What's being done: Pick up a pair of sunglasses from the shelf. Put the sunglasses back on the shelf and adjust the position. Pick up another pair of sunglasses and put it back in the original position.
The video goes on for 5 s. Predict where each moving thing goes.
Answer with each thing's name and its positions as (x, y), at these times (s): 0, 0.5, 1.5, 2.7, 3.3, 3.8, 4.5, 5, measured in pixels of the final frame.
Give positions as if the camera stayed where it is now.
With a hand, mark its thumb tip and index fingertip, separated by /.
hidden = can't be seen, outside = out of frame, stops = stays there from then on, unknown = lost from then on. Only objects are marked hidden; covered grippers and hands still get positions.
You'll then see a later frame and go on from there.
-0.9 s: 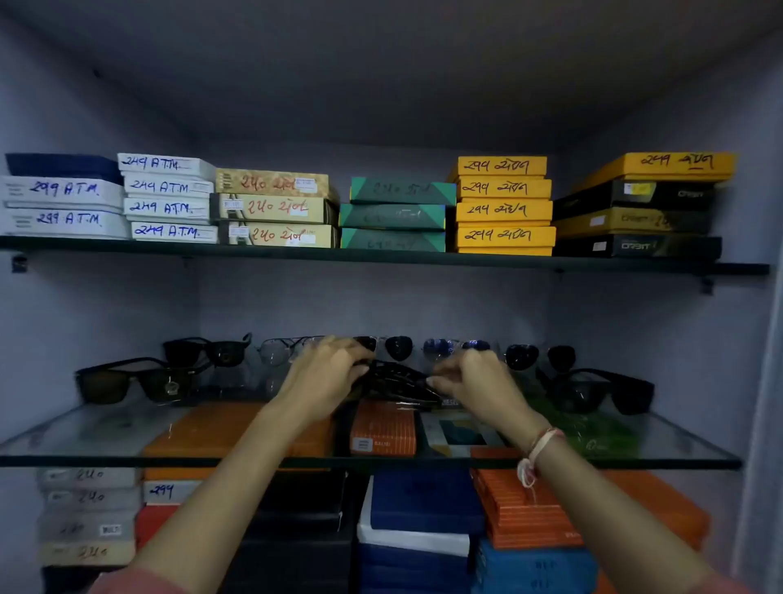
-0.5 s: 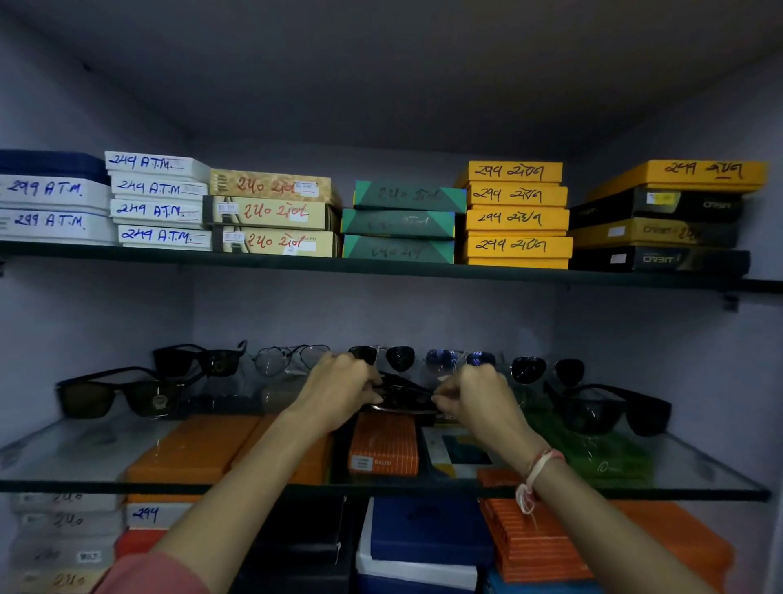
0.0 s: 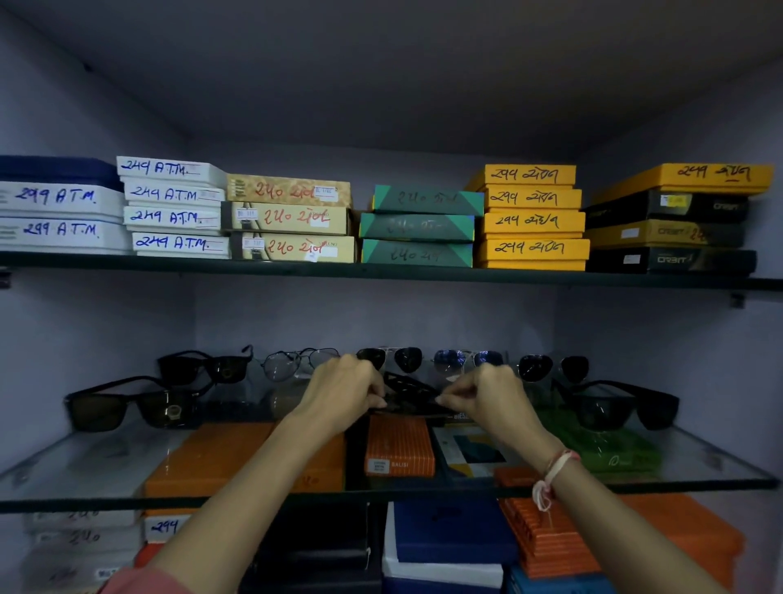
black sunglasses: (410, 392) (409, 387) (429, 383) (493, 405) (530, 405) stops
dark sunglasses with gradient lenses: (406, 409) (406, 409) (406, 409) (406, 409) (397, 404) (361, 397) (365, 395) (385, 406)
dark sunglasses with brown lenses: hidden hidden (365, 385) (354, 393) (361, 384) (311, 389) (306, 402) (306, 402)
left hand: (388, 396)/(384, 384) (374, 402)/(370, 386) (374, 371)/(367, 364) (471, 377)/(452, 384) (354, 380)/(351, 368) (308, 385)/(296, 372) (337, 368)/(321, 381) (364, 382)/(345, 384)
right hand: (438, 396)/(443, 396) (421, 385)/(455, 395) (443, 369)/(449, 368) (544, 381)/(563, 374) (413, 406)/(421, 399) (406, 383)/(410, 375) (427, 361)/(438, 365) (436, 375)/(456, 368)

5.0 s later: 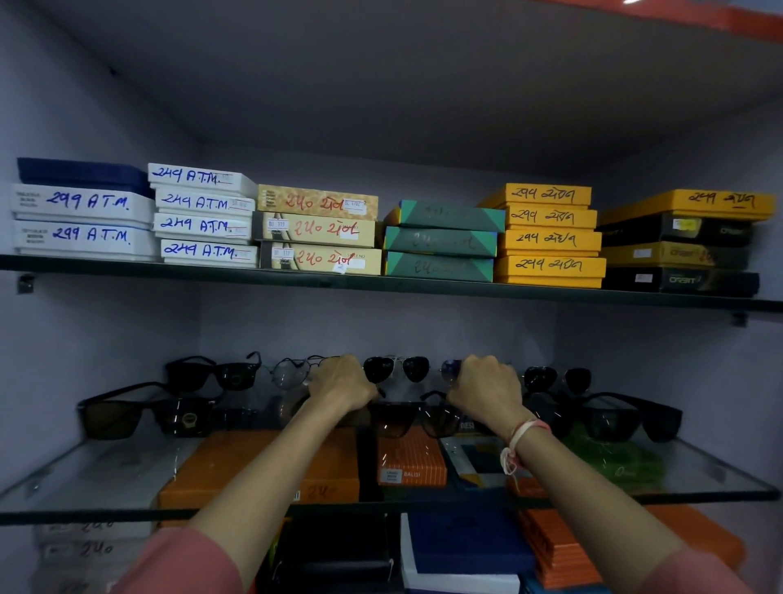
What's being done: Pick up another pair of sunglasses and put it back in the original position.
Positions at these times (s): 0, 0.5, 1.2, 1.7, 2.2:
dark sunglasses with gradient lenses: (414, 418) (396, 416) stops
dark sunglasses with brown lenses: (335, 413) (318, 399) (280, 391) (281, 410) (285, 415)
left hand: (379, 391)/(362, 394) (321, 401)/(310, 393) (262, 369)/(250, 361) (245, 378)/(231, 381) (269, 380)/(234, 383)
right hand: (451, 386)/(469, 379) (400, 362)/(412, 366) (331, 355)/(342, 358) (350, 373)/(362, 372) (338, 377)/(357, 387)

